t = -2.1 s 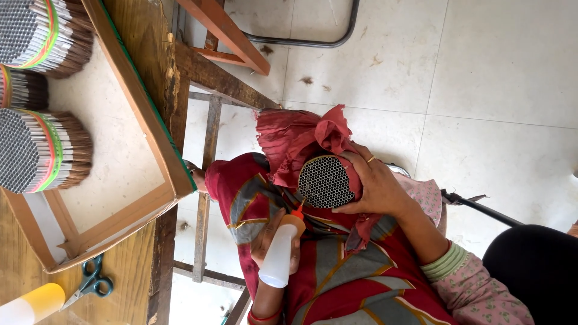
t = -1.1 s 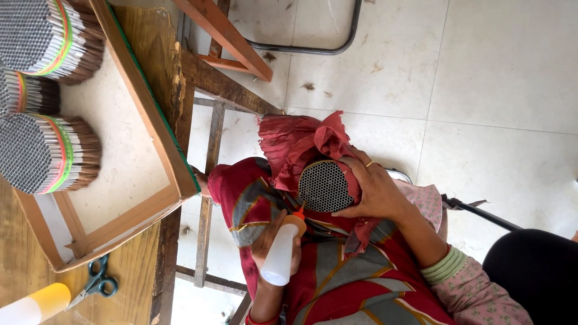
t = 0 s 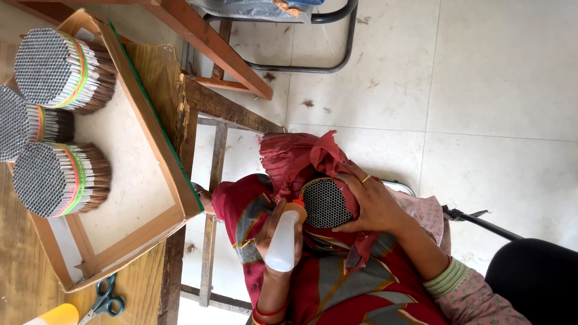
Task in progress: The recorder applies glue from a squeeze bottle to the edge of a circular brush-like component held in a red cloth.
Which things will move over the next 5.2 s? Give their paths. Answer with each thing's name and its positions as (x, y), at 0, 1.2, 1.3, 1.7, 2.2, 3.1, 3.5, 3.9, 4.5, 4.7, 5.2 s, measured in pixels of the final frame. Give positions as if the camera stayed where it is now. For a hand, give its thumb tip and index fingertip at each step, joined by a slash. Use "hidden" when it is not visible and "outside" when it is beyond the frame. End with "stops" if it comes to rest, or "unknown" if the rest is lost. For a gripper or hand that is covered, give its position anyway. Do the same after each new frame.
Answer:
white squeeze glue bottle with red nozzle: (284, 237) (287, 237) (285, 241) (289, 238) (288, 241) (286, 245) (285, 248) (286, 247) (285, 253) stops
left hand: (299, 221)/(290, 212) (301, 221)/(291, 211) (300, 224)/(289, 212) (302, 223)/(292, 214) (302, 225)/(292, 215) (300, 228)/(290, 216) (299, 229)/(289, 220) (298, 229)/(288, 221) (299, 233)/(287, 222) stops

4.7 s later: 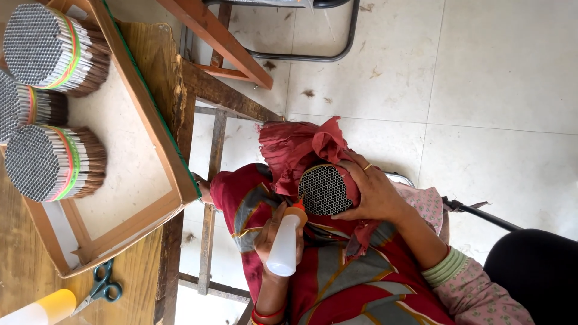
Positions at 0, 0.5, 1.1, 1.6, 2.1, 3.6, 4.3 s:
white squeeze glue bottle with red nozzle: (286, 241) (286, 242) (286, 244) (286, 247) (285, 246) (278, 226) (277, 230)
left hand: (299, 222)/(292, 215) (300, 225)/(291, 215) (299, 228)/(291, 220) (300, 231)/(291, 221) (299, 230)/(289, 222) (293, 211)/(285, 202) (293, 213)/(284, 203)

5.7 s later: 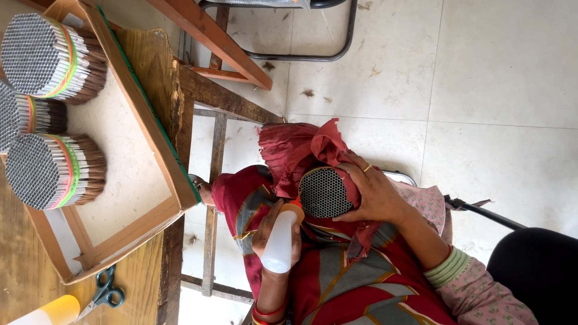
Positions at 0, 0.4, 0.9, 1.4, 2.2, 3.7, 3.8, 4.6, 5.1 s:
white squeeze glue bottle with red nozzle: (282, 237) (283, 239) (283, 241) (283, 242) (284, 248) (290, 252) (290, 256) (287, 238) (285, 240)
left hand: (296, 224)/(287, 213) (297, 221)/(288, 214) (298, 224)/(287, 213) (297, 225)/(287, 216) (298, 229)/(282, 212) (301, 235)/(288, 225) (304, 237)/(290, 227) (299, 218)/(287, 209) (298, 221)/(286, 211)

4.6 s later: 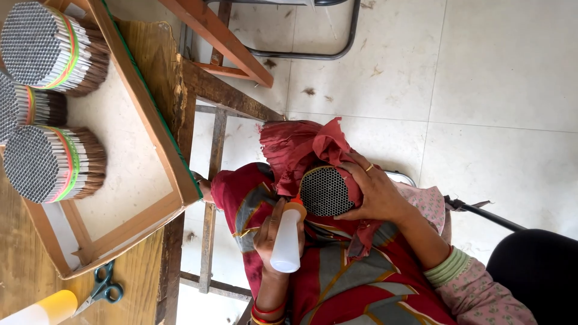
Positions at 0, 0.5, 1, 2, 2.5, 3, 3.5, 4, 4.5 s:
white squeeze glue bottle with red nozzle: (288, 237) (286, 239) (286, 241) (286, 247) (289, 245) (245, 238) (267, 259) (297, 269) (297, 265)
round bundle of brush heads: (326, 191) (326, 191) (327, 190) (326, 190) (328, 188) (332, 178) (355, 173) (344, 173) (338, 175)
red cloth: (309, 149) (309, 149) (309, 148) (309, 149) (310, 148) (339, 137) (397, 127) (382, 125) (371, 128)
left hand: (300, 218)/(288, 208) (299, 220)/(288, 210) (299, 224)/(285, 210) (299, 228)/(287, 218) (300, 226)/(284, 212) (247, 233)/(263, 212) (277, 252)/(276, 217) (316, 249)/(297, 232) (319, 247)/(296, 227)
right hand: (338, 219)/(340, 162) (338, 219)/(340, 161) (339, 219)/(341, 161) (338, 219)/(341, 160) (339, 218)/(343, 160) (335, 210)/(358, 153) (346, 206)/(403, 152) (341, 201)/(391, 149) (337, 205)/(382, 152)

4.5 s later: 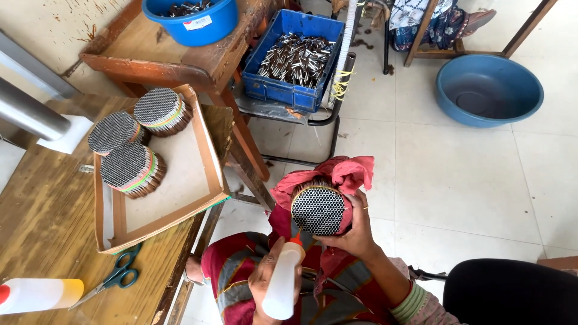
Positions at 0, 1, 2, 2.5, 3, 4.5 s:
white squeeze glue bottle with red nozzle: (284, 280) (298, 267) (253, 253) (256, 258) (275, 260) (297, 252)
round bundle of brush heads: (318, 209) (308, 216) (325, 206) (324, 207) (318, 212) (315, 215)
red cloth: (339, 176) (328, 185) (352, 172) (349, 172) (343, 178) (337, 181)
left hand: (302, 266)/(285, 245) (313, 249)/(295, 232) (251, 247)/(278, 232) (263, 250)/(276, 230) (290, 249)/(280, 224) (306, 235)/(291, 221)
right hand: (317, 237)/(347, 191) (315, 247)/(337, 200) (322, 234)/(356, 189) (322, 236)/(354, 189) (317, 240)/(348, 193) (316, 243)/(339, 198)

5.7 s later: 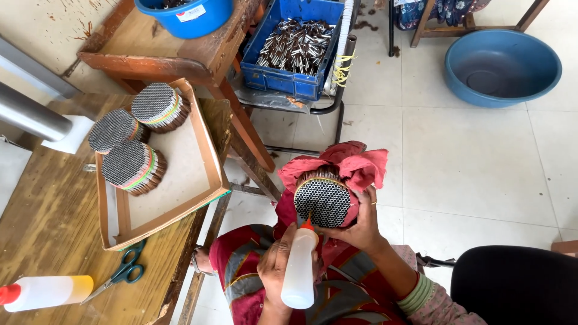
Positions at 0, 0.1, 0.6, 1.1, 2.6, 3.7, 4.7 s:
white squeeze glue bottle with red nozzle: (300, 267) (299, 261) (281, 265) (288, 265) (246, 242) (274, 271) (286, 269)
left hand: (312, 245)/(290, 222) (312, 243)/(292, 220) (297, 247)/(278, 228) (304, 246)/(284, 221) (240, 237)/(266, 227) (292, 257)/(278, 233) (303, 250)/(282, 229)

